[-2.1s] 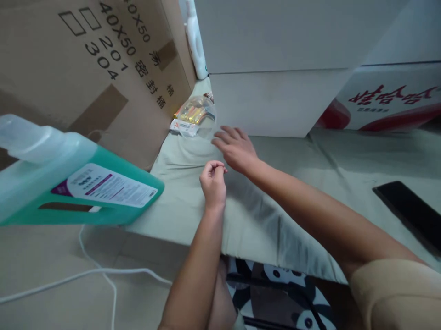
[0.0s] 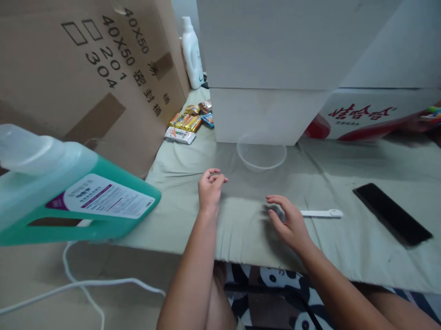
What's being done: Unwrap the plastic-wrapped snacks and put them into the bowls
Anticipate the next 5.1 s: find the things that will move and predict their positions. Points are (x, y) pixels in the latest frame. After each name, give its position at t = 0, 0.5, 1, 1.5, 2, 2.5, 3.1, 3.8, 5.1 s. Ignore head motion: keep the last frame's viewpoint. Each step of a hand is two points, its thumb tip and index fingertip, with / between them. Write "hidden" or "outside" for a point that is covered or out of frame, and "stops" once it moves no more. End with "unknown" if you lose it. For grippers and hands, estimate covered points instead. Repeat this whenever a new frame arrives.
white paper bowl with blue print: hidden hidden hidden hidden (184, 111) (180, 117) (228, 152) (285, 156) (285, 159)
gold snack bundle: (188, 123) (188, 123) (188, 123) (188, 123) (188, 123) (188, 123) (188, 123) (188, 123) (183, 141)
gold and orange snack bundle: (192, 110) (192, 110) (192, 110) (192, 110) (192, 110) (192, 110) (192, 110) (192, 110) (181, 126)
dark wrapped snack bundle: (205, 107) (205, 107) (205, 107) (205, 107) (205, 107) (205, 107) (205, 107) (205, 107) (198, 116)
left hand: (225, 176)/(220, 173) (229, 174)/(224, 174) (232, 166)/(222, 168) (209, 164)/(213, 175) (212, 181)/(203, 176) (200, 180)/(194, 179) (201, 181)/(194, 179) (230, 177)/(225, 174) (190, 178)/(188, 179)
right hand: (271, 210)/(267, 205) (293, 191)/(280, 193) (291, 187)/(283, 189) (283, 185)/(283, 203) (254, 198)/(252, 191) (185, 139)/(182, 140) (232, 165)/(223, 162) (270, 179)/(264, 169) (179, 138)/(186, 122)

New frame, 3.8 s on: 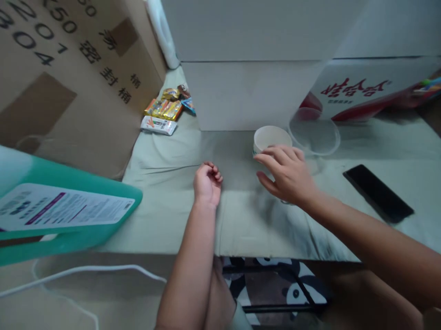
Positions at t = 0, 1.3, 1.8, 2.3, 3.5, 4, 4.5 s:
white paper bowl with blue print: hidden hidden hidden hidden (205, 144) (203, 132) (294, 145)
blue snack packets: (189, 105) hidden hidden (230, 172) (292, 191) (300, 188) (314, 186)
clear plastic wrap: hidden hidden hidden hidden (299, 196) (305, 190) (317, 186)
gold snack bundle: (166, 110) (160, 132) (174, 174) (204, 196) (220, 194) stops
gold and orange snack bundle: (170, 94) (157, 114) (156, 153) (170, 173) (184, 177) stops
white snack packets: (158, 126) (158, 126) (198, 192) (205, 225) (198, 220) stops
dark wrapped snack bundle: (183, 92) (174, 101) (170, 133) (185, 156) (197, 159) stops
left hand: (213, 170)/(208, 167) (167, 175)/(165, 176) (166, 180)/(158, 172) (191, 184)/(191, 180) (283, 192)/(272, 176) (212, 134)/(193, 124) unknown
right hand: (257, 169)/(251, 158) (156, 129)/(162, 109) (165, 170)/(162, 144) (194, 186)/(195, 164) (303, 184)/(292, 189) (303, 178)/(292, 184) (314, 174)/(307, 179)

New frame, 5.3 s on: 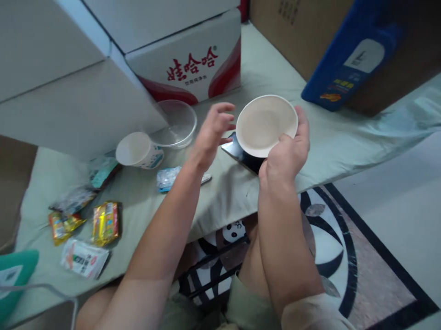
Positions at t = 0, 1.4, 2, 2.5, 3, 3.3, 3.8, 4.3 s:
white paper bowl with blue print: (267, 126) (278, 149) stops
white utility knife: (205, 179) (205, 179) (205, 179) (205, 179) (205, 179) (192, 191) (184, 183) (159, 190)
blue snack packets: (169, 179) (168, 185) (132, 213) (125, 215) (131, 208) (128, 202) stops
clear plastic wrap: (169, 179) (168, 183) (133, 214) (126, 215) (132, 207) (128, 200) stops
left hand: (233, 117)/(232, 110) (147, 209)/(147, 209) (123, 208)/(139, 197) (135, 204)/(135, 199) (137, 204)/(133, 196) (124, 200)/(124, 199) (129, 200)/(126, 198) (125, 201)/(126, 198)
right hand: (273, 135)/(295, 102) (179, 194)/(181, 170) (145, 214)/(159, 196) (140, 222)/(141, 207) (178, 199)/(167, 187) (180, 197)/(181, 194) (174, 195)/(176, 190) (153, 200)/(157, 197)

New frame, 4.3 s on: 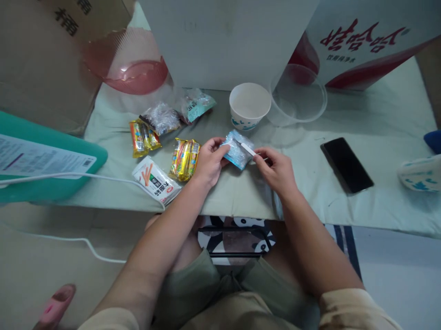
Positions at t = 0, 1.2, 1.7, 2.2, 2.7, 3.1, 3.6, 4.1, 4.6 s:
white utility knife: (249, 150) (295, 153) stops
blue snack packets: (238, 150) (247, 164) (247, 165) (243, 166) (264, 166) (260, 164) (255, 163) (254, 169) (259, 165)
clear plastic wrap: (239, 148) (260, 171) (252, 168) (255, 170) (247, 162) (237, 183) (236, 180) (235, 172) (243, 188)
left hand: (232, 145)/(224, 141) (236, 155)/(236, 159) (241, 155)/(242, 157) (232, 144)/(232, 147) (244, 164)/(244, 155) (239, 159)/(232, 168) (247, 158)/(243, 165) (238, 148)/(237, 161) (239, 149)/(237, 158)
right hand: (254, 157)/(250, 156) (278, 182)/(272, 183) (266, 183)/(260, 185) (276, 178)/(270, 179) (273, 178)/(265, 169) (273, 172)/(265, 170) (261, 172)/(261, 153) (261, 165)/(267, 149) (278, 162)/(282, 147)

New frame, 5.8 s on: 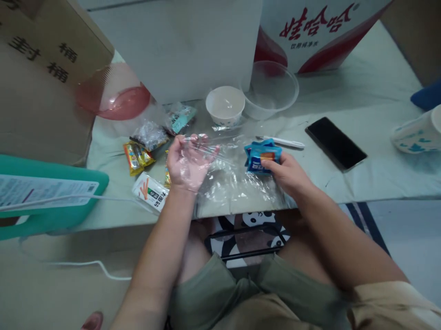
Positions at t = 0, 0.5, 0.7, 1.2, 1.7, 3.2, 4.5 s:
blue snack packets: (262, 157) (318, 99) (283, 80) (272, 107) stops
clear plastic wrap: (233, 174) (232, 157) (232, 156) (237, 171) (231, 177) (255, 174) (256, 190)
left hand: (181, 136)/(185, 148) (193, 141)/(192, 148) (194, 141)/(193, 149) (196, 142)/(195, 149) (208, 158)/(195, 147) (236, 196)/(237, 197) (228, 187)/(226, 170)
right hand: (258, 161)/(257, 157) (306, 100)/(311, 89) (280, 79)/(294, 62) (278, 118)/(271, 115) (270, 204)/(257, 193) (289, 158)/(286, 163) (282, 195)/(284, 169)

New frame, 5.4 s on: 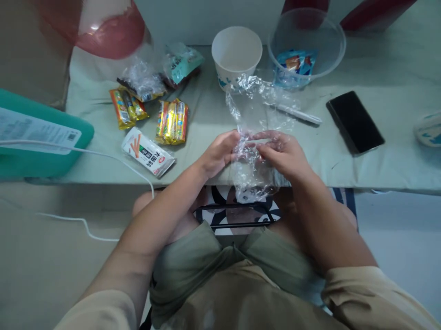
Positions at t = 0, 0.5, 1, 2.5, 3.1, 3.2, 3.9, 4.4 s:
clear plastic wrap: (253, 138) (251, 139) (244, 135) (247, 135) (242, 142) (246, 150) (254, 143) (217, 84)
left hand: (245, 128)/(250, 139) (240, 119)/(241, 129) (230, 130)/(220, 112) (229, 133)/(227, 134) (232, 142)/(226, 133) (236, 148)/(232, 131) (247, 133)/(247, 132) (220, 77)/(201, 83)
right hand: (252, 147)/(250, 142) (256, 137)/(258, 121) (263, 126)/(265, 117) (261, 130)/(266, 133) (259, 141)/(266, 130) (258, 143)/(264, 124) (268, 135)/(261, 132) (264, 124)/(264, 114)

